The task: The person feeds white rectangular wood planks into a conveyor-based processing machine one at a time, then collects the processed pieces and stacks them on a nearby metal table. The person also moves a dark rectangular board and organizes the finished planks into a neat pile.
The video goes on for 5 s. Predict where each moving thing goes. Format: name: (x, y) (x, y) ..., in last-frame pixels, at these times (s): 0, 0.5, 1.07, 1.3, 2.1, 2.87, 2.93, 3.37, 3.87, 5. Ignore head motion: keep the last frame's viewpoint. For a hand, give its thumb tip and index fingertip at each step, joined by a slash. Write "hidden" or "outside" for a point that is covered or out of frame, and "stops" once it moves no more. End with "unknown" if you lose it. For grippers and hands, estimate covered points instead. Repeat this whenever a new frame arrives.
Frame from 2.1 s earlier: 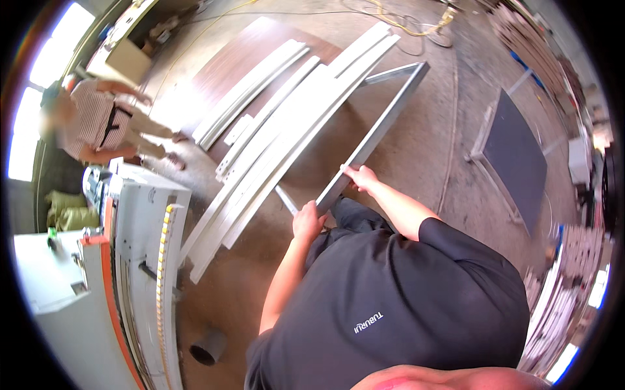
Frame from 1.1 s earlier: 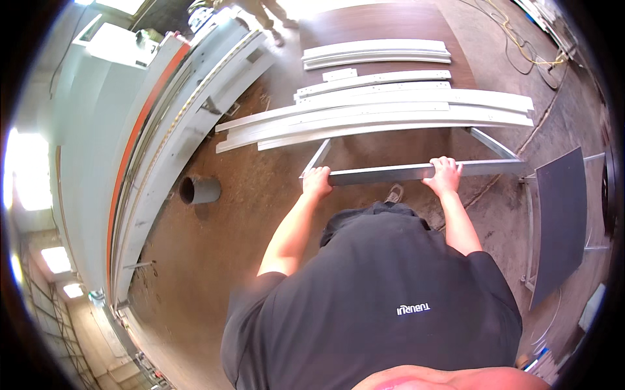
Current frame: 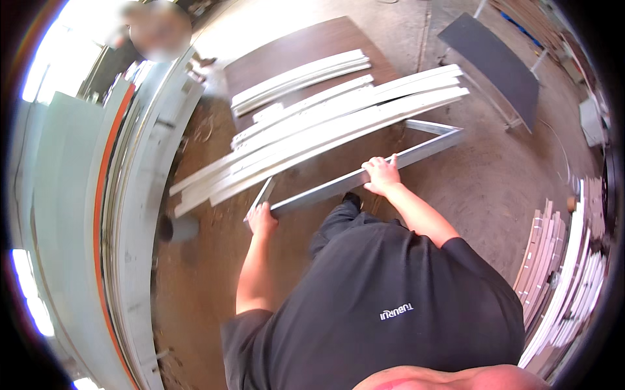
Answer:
metal cart with brown wooden top: (317, 102) (299, 158) (233, 275) (256, 303) (274, 387) outside outside outside outside outside
left hand: (271, 215)/(267, 208) (271, 274)/(266, 266) (248, 352)/(242, 343) (253, 358)/(249, 352) outside outside outside outside outside outside
right hand: (368, 184)/(367, 165) (371, 251)/(371, 232) (344, 343)/(348, 330) (347, 356)/(350, 348) outside outside outside outside outside outside

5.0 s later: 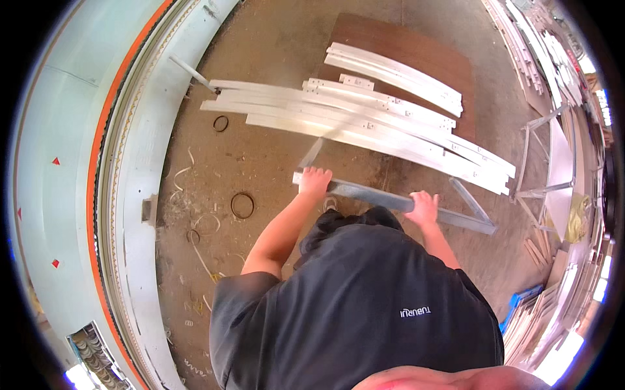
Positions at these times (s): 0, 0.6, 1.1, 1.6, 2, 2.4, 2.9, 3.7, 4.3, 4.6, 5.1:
metal cart with brown wooden top: (395, 105) (359, 246) (312, 327) (307, 389) outside outside outside outside outside outside outside
left hand: (324, 191)/(326, 180) (294, 300)/(295, 293) (288, 351)/(288, 348) outside outside outside outside outside outside stops
right hand: (411, 219)/(418, 203) (367, 319)/(368, 313) (344, 363)/(347, 358) outside outside outside outside outside outside outside outside

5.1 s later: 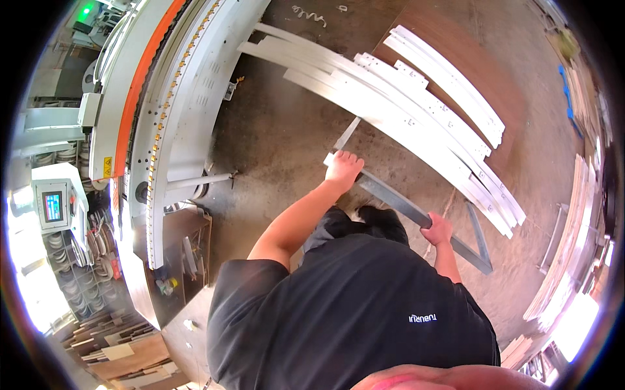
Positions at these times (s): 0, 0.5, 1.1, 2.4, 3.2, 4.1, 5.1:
metal cart with brown wooden top: (430, 107) (418, 167) (398, 198) (373, 216) (378, 216) (387, 208) (405, 199)
bundle of white wood planks: (449, 83) (449, 83) (449, 83) (449, 83) (398, 190) (401, 215) (275, 287)
single white wood plank: (457, 74) (457, 74) (457, 74) (391, 149) (422, 176) stops
left hand: (353, 172)/(356, 167) (318, 270)/(329, 263) (279, 292)/(287, 281) (352, 145)/(349, 135) (346, 179)/(362, 161) (324, 208)/(335, 191) (211, 307)/(203, 287)
right hand: (425, 228)/(428, 221) (392, 303)/(398, 294) (325, 312)/(326, 312) (317, 350)/(313, 351) (317, 349)/(313, 350) (321, 343)/(325, 354) (256, 288)/(250, 273)

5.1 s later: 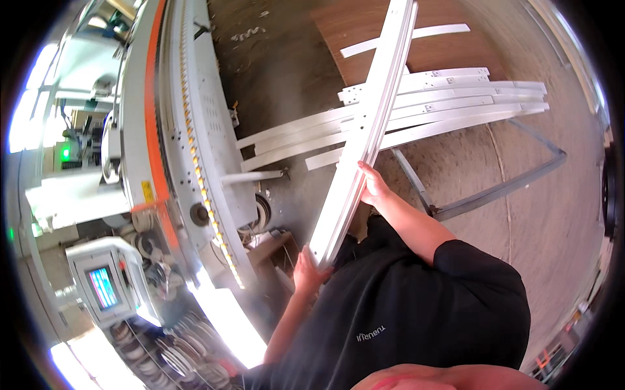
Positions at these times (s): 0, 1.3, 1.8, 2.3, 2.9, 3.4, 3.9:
bundle of white wood planks: (371, 127) (196, 350) (201, 306) (208, 290) (217, 294) stops
left hand: (332, 269)/(306, 245) (258, 338)/(233, 337) (259, 338)/(251, 324) (262, 323)/(244, 319) (242, 319)/(234, 315) (203, 291)/(199, 289) (192, 266)/(204, 262)
right hand: (359, 161)/(343, 162) (198, 303)/(198, 290) (191, 233)/(198, 227) (198, 230)/(207, 234) (220, 255)/(233, 253) (206, 281)/(215, 275) (204, 278)/(214, 274)

